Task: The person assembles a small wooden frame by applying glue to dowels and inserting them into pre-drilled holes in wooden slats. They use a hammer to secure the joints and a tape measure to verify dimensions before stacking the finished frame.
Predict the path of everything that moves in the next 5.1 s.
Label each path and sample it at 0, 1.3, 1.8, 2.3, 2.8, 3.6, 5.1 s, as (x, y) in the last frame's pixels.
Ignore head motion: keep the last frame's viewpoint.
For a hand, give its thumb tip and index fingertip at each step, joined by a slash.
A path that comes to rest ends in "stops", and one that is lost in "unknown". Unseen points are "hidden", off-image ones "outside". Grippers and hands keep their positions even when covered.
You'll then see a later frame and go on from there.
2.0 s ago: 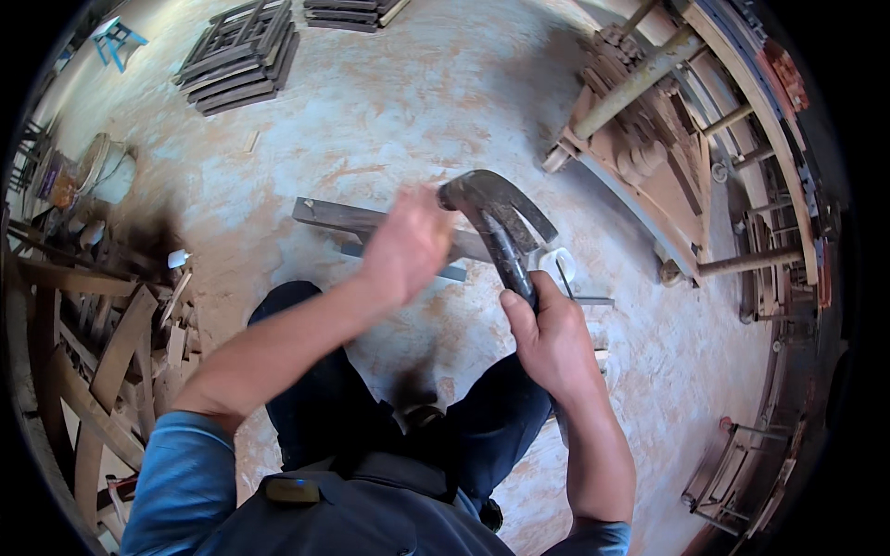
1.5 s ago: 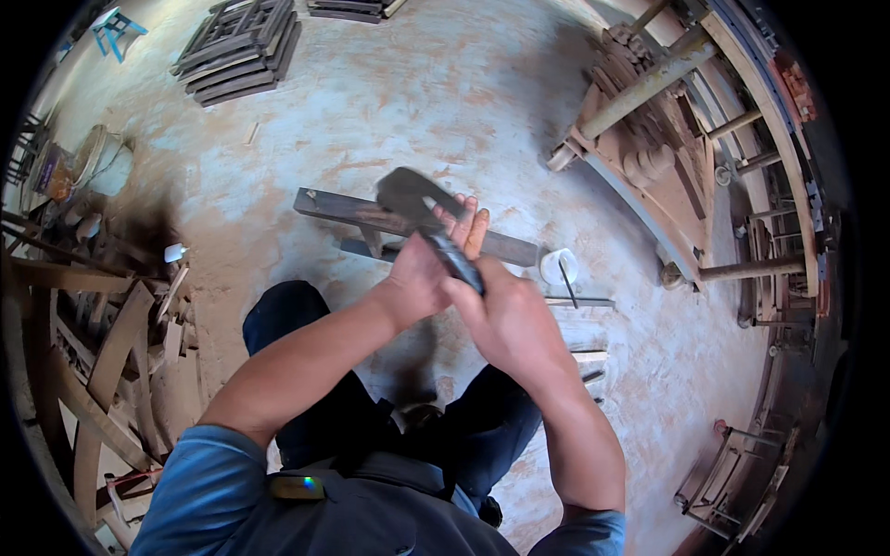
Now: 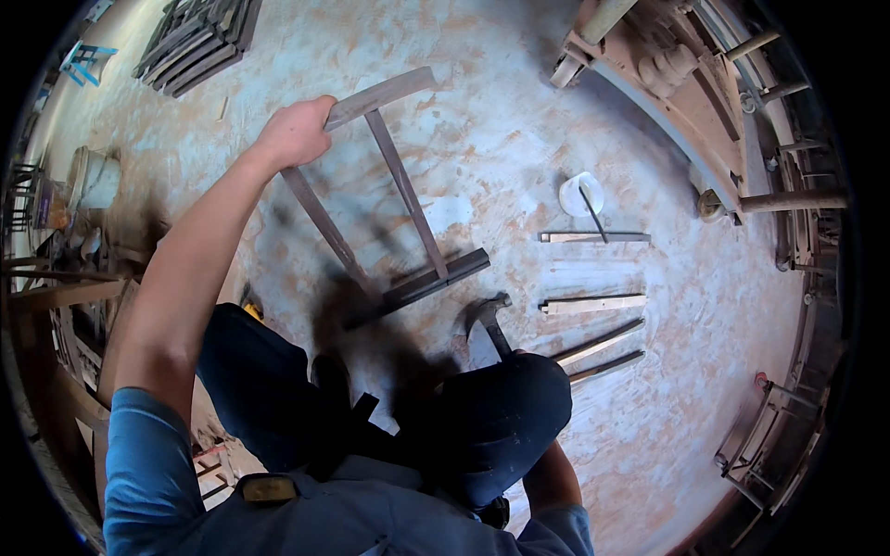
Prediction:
yellow tape measure: (252, 309) (236, 304) (206, 282) (264, 277) (198, 378) (309, 380) (314, 380)
left hand: (316, 135)/(327, 111) (268, 318)/(253, 291) (213, 279)/(228, 275) (311, 308)/(308, 265) (219, 360)/(221, 359) (330, 360)/(332, 367) (335, 358)/(336, 366)
right hand: (499, 373)/(513, 368) (399, 335)/(406, 317) (396, 262)/(397, 257) (312, 296)/(316, 302) (469, 120)/(454, 124) (453, 123)/(454, 130) (453, 132)/(455, 139)

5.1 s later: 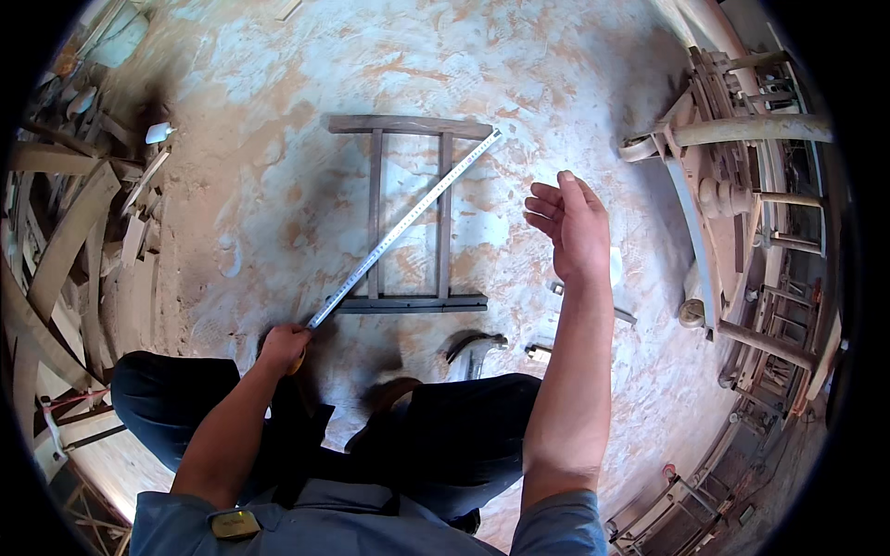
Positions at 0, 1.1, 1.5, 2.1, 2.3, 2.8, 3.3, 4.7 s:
yellow tape measure: (293, 359) (296, 355) (300, 358) (302, 358) (302, 357) (302, 359) (383, 312) (497, 364)
left hand: (309, 332)/(305, 339) (309, 326)/(304, 333) (311, 330)/(311, 331) (314, 330)/(312, 331) (314, 331)/(312, 331) (309, 339)/(309, 337) (389, 266)/(402, 273) (356, 280)/(353, 257)
right hand: (566, 176)/(552, 177) (575, 178)/(562, 180) (574, 179)/(562, 181) (572, 180)/(561, 182) (570, 180)/(558, 182) (565, 178)/(552, 180) (388, 246)/(388, 259) (490, 331)/(487, 342)

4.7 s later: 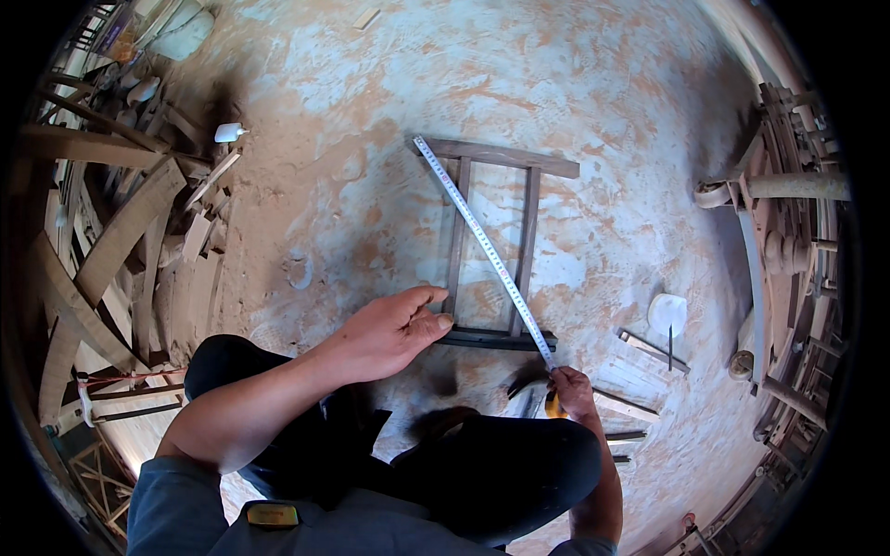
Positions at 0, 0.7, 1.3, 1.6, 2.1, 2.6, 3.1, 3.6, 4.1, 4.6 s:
small wooden frame: (492, 247) (492, 247) (492, 247) (492, 247) (492, 247) (492, 247) (492, 247) (492, 247) (489, 245) (515, 258)
yellow tape measure: (555, 403) (556, 392) (554, 386) (552, 385) (551, 385) (558, 387) (583, 386) (387, 293) (330, 271) (327, 280)
left hand: (444, 324)/(440, 295) (426, 323)/(429, 293) (422, 324)/(420, 293) (418, 326)/(416, 295) (417, 328)/(414, 294) (409, 324)/(415, 293) (462, 332)/(455, 301) (406, 278)/(408, 277) (349, 292)/(333, 276) (369, 324)/(356, 283)
right hand: (554, 370)/(549, 380) (555, 361)/(554, 364) (555, 354)/(554, 356) (553, 353)/(553, 355) (552, 353)/(553, 358) (560, 357)/(558, 357) (601, 328)/(584, 328) (491, 249)/(509, 237) (512, 274)/(529, 276) (541, 277)/(552, 290)

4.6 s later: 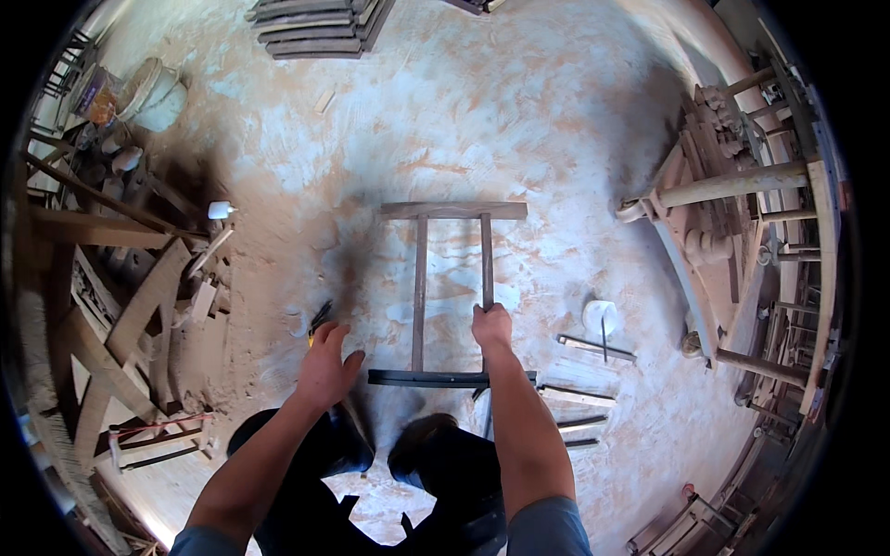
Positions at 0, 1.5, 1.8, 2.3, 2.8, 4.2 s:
small wooden frame: (453, 293) outside outside outside outside outside
left hand: (354, 356)/(341, 330) (177, 83)/(179, 109) (252, 34)/(249, 61) outside/(294, 3) outside/(349, 22) outside/(398, 2)
right hand: (475, 304)/(486, 312) outside outside outside outside outside

